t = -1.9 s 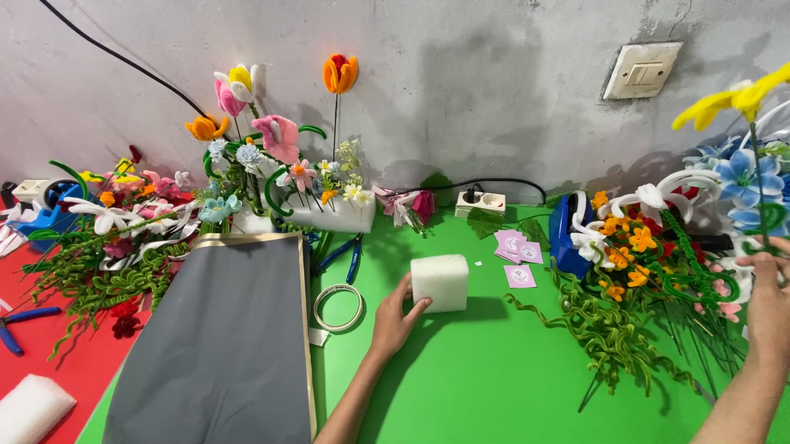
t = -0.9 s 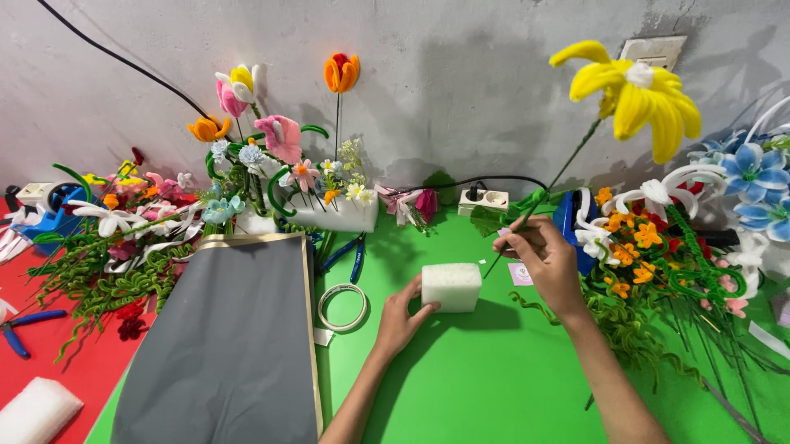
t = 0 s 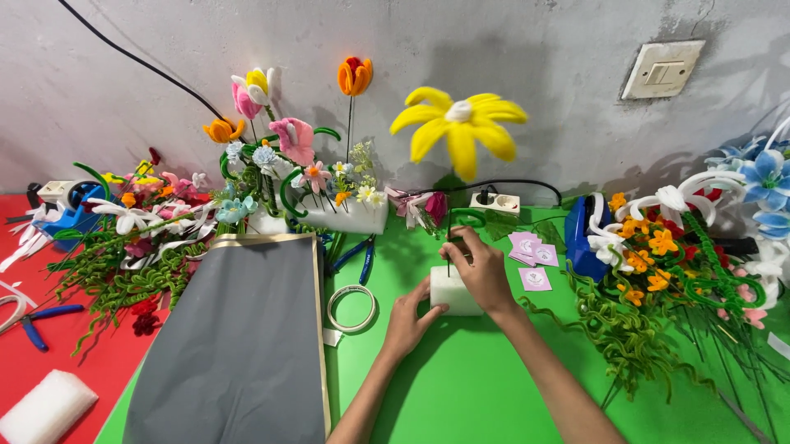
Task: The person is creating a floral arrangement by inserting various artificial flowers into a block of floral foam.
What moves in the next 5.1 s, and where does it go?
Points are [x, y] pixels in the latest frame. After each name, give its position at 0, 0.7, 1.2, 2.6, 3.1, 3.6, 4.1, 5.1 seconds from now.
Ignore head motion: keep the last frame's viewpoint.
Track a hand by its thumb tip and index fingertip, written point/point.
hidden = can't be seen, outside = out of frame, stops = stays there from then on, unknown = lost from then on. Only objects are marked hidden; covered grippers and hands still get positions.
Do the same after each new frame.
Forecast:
yellow pipe-cleaner flower: [459, 127] [527, 109] [485, 116] [496, 97] [455, 144] [444, 143] [429, 153] [560, 82]
right hand: [447, 243]/[447, 236] [459, 223]/[459, 218] [447, 233]/[447, 229] [455, 227]/[455, 225] [436, 252]/[437, 246] [440, 254]/[440, 249] [440, 262]/[438, 254] [495, 220]/[495, 211]

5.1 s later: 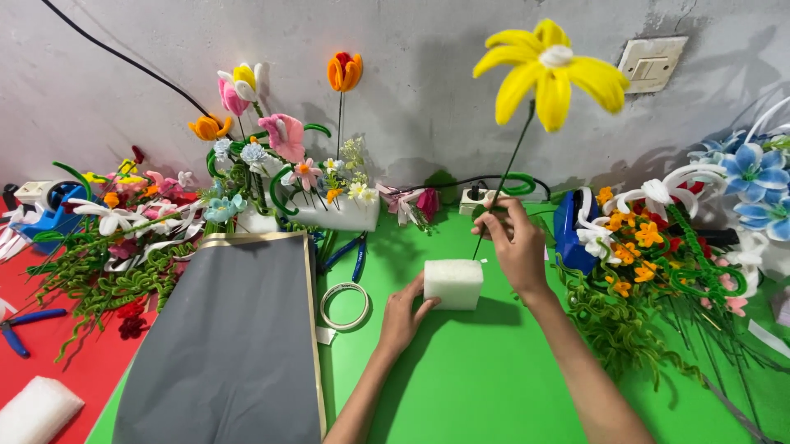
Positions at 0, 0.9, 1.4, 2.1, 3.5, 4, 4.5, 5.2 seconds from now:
yellow pipe-cleaner flower: [549, 76] [572, 96] [567, 110] [579, 165] [506, 163] [519, 171] [536, 171] [536, 171]
right hand: [487, 214]/[487, 205] [497, 222]/[495, 215] [491, 227]/[490, 221] [478, 248]/[481, 245] [476, 255]/[471, 257] [477, 256]/[472, 257] [525, 267]/[519, 246] [702, 290]/[714, 289]

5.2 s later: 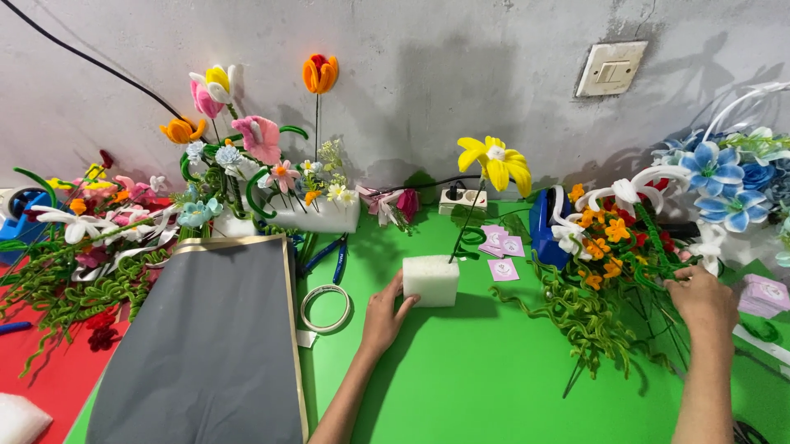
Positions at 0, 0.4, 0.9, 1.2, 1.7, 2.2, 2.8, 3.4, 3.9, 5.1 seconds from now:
white pipe-cleaner daisy with orange center: [628, 195] [628, 191] [738, 119] [690, 124] [594, 135] [429, 151] [455, 142] [450, 164] [463, 167] [436, 173]
right hand: [665, 280]/[675, 279] [695, 266]/[699, 262] [739, 243]/[750, 233] [740, 238]/[729, 249] [477, 233]/[470, 228] [430, 229]/[430, 230] [440, 232]/[438, 228] [438, 247]/[441, 249] [438, 247]/[447, 244] [431, 257]/[442, 252]

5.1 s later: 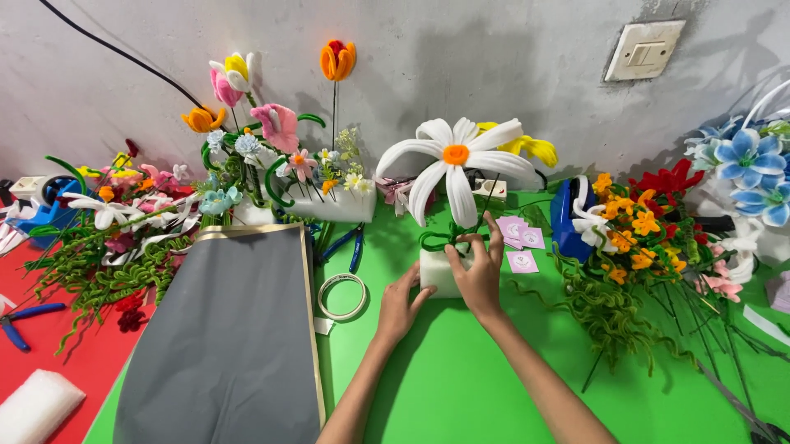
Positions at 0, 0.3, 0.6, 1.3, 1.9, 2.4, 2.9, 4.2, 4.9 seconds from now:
yellow pipe-cleaner flower: [528, 147] [528, 147] [528, 147] [528, 147] [528, 147] [528, 147] [528, 147] [513, 151] [515, 144]
white pipe-cleaner daisy with orange center: [456, 162] [455, 164] [453, 169] [452, 153] [452, 169] [449, 156] [446, 168] [436, 162] [436, 162]
right hand: [448, 247]/[460, 242] [467, 220]/[477, 200] [455, 208]/[466, 194] [457, 195]/[462, 201] [574, 156]/[559, 132] [519, 142]/[510, 130] [512, 182]/[519, 184] [499, 192]/[530, 156] [506, 190]/[496, 147]

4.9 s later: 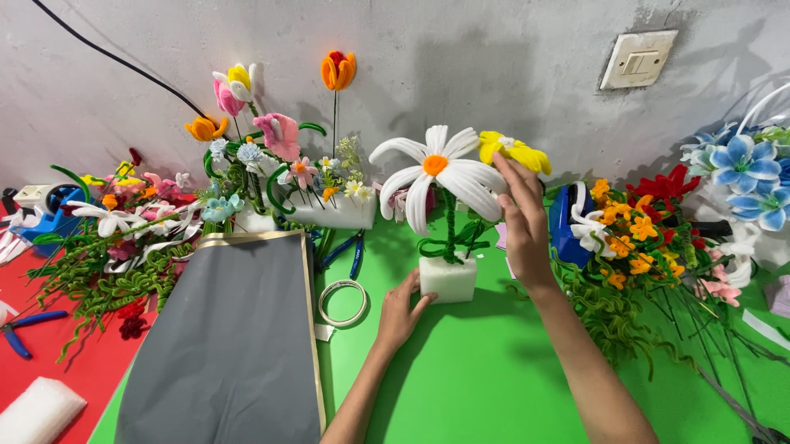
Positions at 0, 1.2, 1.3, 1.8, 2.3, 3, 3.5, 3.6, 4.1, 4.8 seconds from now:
white pipe-cleaner daisy with orange center: [436, 170] [471, 175] [473, 173] [468, 164] [447, 151] [457, 159] stops
red pipe-cleaner flower with white center: [663, 186] [663, 186] [663, 186] [663, 186] [663, 186] [663, 186] [663, 186] [667, 185] [670, 131] [616, 168]
right hand: [505, 196]/[494, 154] [464, 221]/[462, 222] [463, 218]/[466, 234] [461, 208]/[466, 231] [452, 206]/[456, 208] [660, 276]/[665, 278] [684, 273]/[699, 268] [688, 278]/[708, 271] [711, 272]/[721, 268] [489, 274]/[484, 278]

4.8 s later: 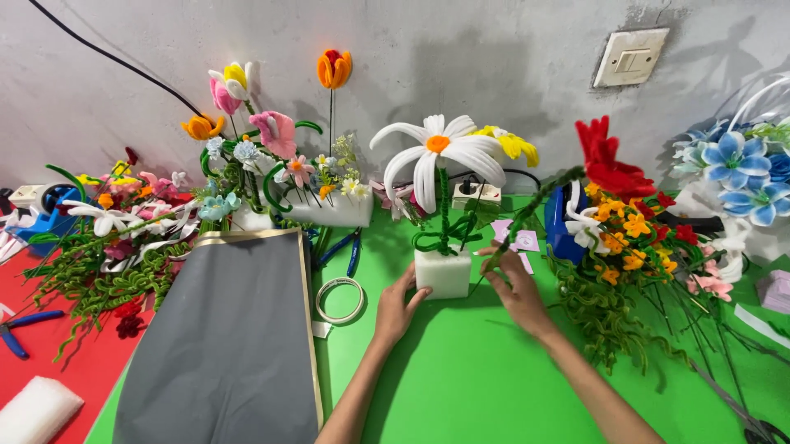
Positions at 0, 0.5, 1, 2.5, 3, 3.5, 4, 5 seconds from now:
red pipe-cleaner flower with white center: [605, 164] [404, 206] [363, 219] [360, 146] [378, 141] [379, 130] [365, 132] [385, 132]
left hand: [432, 292]/[418, 260] [434, 291]/[419, 261] [439, 279]/[427, 264] [399, 216]/[401, 215] [406, 214]/[409, 215] [403, 213]/[407, 212] [399, 211]/[402, 207] [413, 216]/[412, 215]
right hand: [484, 271]/[479, 275] [452, 279]/[448, 274] [448, 278]/[446, 274] [437, 285]/[440, 283] stops

